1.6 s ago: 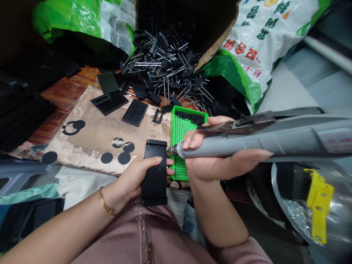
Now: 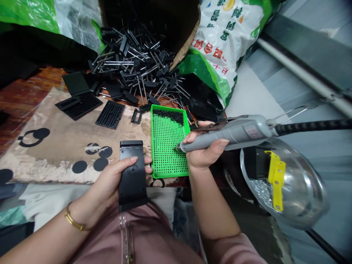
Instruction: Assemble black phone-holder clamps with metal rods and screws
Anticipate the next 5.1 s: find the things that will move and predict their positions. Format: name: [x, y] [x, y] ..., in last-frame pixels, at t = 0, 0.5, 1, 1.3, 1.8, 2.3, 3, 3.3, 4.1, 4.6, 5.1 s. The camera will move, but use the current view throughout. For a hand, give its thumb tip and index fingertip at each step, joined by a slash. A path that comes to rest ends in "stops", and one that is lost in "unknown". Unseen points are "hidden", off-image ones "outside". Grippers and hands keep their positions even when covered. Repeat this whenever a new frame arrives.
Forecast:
grey electric screwdriver: [231, 135] [245, 139] [191, 128] [183, 127] [176, 136] [196, 148] [235, 133] [224, 129] [223, 150] [210, 145] [203, 157]
black phone-holder clamp: [133, 175] [134, 175] [134, 177] [134, 177] [134, 179] [134, 166] [130, 150] stops
left hand: [138, 160]/[146, 155] [141, 161]/[149, 157] [142, 164]/[146, 159] [142, 163]/[146, 159] [144, 166]/[147, 162] [137, 161]/[141, 160] [141, 155]/[144, 144] [141, 156]/[144, 145] [141, 156]/[145, 148] [142, 156]/[147, 149] [141, 156]/[144, 150]
right hand: [226, 139]/[201, 124] [269, 145]/[207, 124] [202, 130]/[141, 115] [189, 135]/[136, 116] [176, 155]/[128, 137] unknown

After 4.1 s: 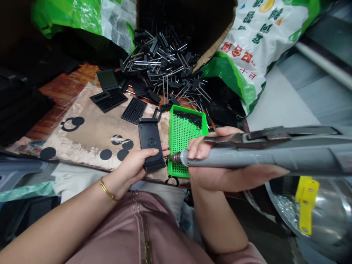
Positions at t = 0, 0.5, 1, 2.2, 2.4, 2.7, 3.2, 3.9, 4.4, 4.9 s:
grey electric screwdriver: [264, 154] [246, 148] [242, 157] [250, 149] [249, 149] [268, 161] [216, 157] [200, 164] [261, 155] [304, 146]
left hand: [161, 151]/[165, 144] [161, 152]/[166, 145] [161, 151]/[165, 146] [159, 149]/[163, 145] [153, 140]/[163, 142] [140, 133]/[162, 138] [143, 134]/[162, 137] unknown
right hand: [295, 173]/[224, 134] [268, 158]/[205, 129] [246, 182]/[194, 150] [247, 157]/[214, 134] [247, 154]/[214, 134] [313, 178]/[230, 136] [252, 152]/[181, 131] [220, 196]/[172, 157] [238, 160]/[227, 131] unknown

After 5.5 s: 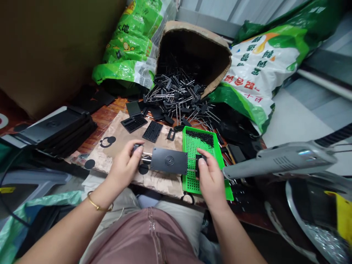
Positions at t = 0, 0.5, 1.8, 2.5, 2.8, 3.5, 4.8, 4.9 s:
black phone-holder clamp: [169, 161] [167, 163] [170, 161] [164, 168] [160, 179] [161, 159] [164, 163] [161, 163]
left hand: [143, 148]/[145, 142] [143, 151]/[145, 147] [141, 153]/[143, 144] [144, 157]/[145, 145] [158, 176]/[157, 176] [141, 151]/[144, 151] [144, 160]/[149, 152] [146, 159]/[154, 155]
right hand: [200, 160]/[196, 150] [195, 159]/[191, 149] [193, 155]/[189, 146] [184, 157]/[179, 145] [177, 154]/[174, 141] [179, 155]/[178, 143] [183, 160]/[180, 153] [177, 167]/[176, 159]

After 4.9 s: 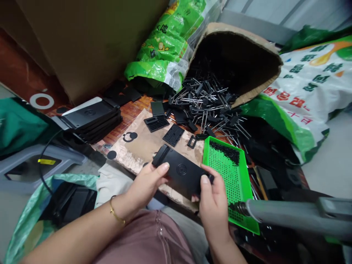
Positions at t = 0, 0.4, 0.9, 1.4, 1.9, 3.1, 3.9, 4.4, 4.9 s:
black phone-holder clamp: [182, 170] [167, 195] [168, 209] [166, 191] [167, 196] [163, 199] [161, 201] [153, 161] [164, 193]
left hand: [170, 163]/[176, 160] [180, 182]/[181, 172] [186, 205]/[187, 211] [175, 193]/[176, 194] [180, 194]/[178, 200] [174, 197]/[179, 196] [173, 195]/[178, 193] [153, 150]/[153, 143] [174, 182]/[182, 192]
right hand: [199, 178]/[197, 168] [188, 175]/[185, 160] [184, 176]/[176, 167] [178, 171]/[170, 162] [175, 166]/[168, 161] [169, 168]/[165, 162] [168, 169]/[164, 162] [174, 173]/[177, 154] [183, 164]/[173, 153]

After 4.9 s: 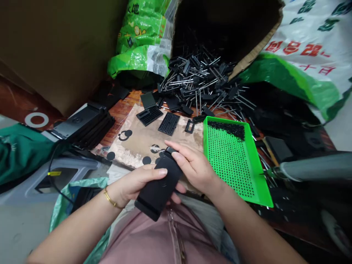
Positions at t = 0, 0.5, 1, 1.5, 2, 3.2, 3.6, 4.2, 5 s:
black phone-holder clamp: [159, 185] [161, 183] [161, 185] [160, 186] [161, 172] [72, 121] [73, 125] [107, 131] hidden
stack of black phone-holder clamps: [85, 126] [85, 126] [85, 126] [85, 126] [85, 126] [85, 126] [85, 133] [112, 141] [128, 137]
left hand: [166, 172]/[179, 180] [167, 186]/[176, 187] [169, 183]/[175, 184] [168, 182]/[175, 185] [170, 182]/[165, 162] [79, 114]/[79, 118] [74, 117]/[81, 132] [112, 142]/[102, 131] [133, 152]/[115, 129]
right hand: [175, 153]/[164, 144] [168, 158]/[159, 147] [169, 156]/[160, 144] [168, 155]/[163, 143] [170, 155]/[163, 146] [149, 153]/[146, 145] [72, 123]/[83, 125] [103, 144]/[104, 138] [136, 152]/[142, 143]

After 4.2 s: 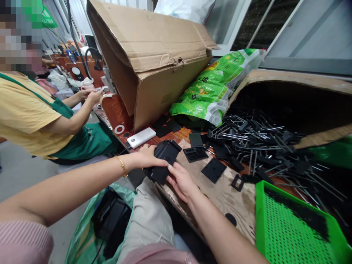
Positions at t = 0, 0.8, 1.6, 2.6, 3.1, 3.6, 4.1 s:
stack of black phone-holder clamps: [163, 161] [175, 164] [169, 164] hidden hidden [114, 223] [114, 223]
left hand: [167, 164]/[158, 150] [178, 180]/[169, 153] [171, 176]/[166, 148] unknown
right hand: [166, 165]/[163, 159] [182, 182]/[185, 175] [187, 198]/[187, 188] [181, 203]/[183, 198] [181, 204]/[183, 200] [181, 206]/[183, 200] [183, 208]/[183, 202]

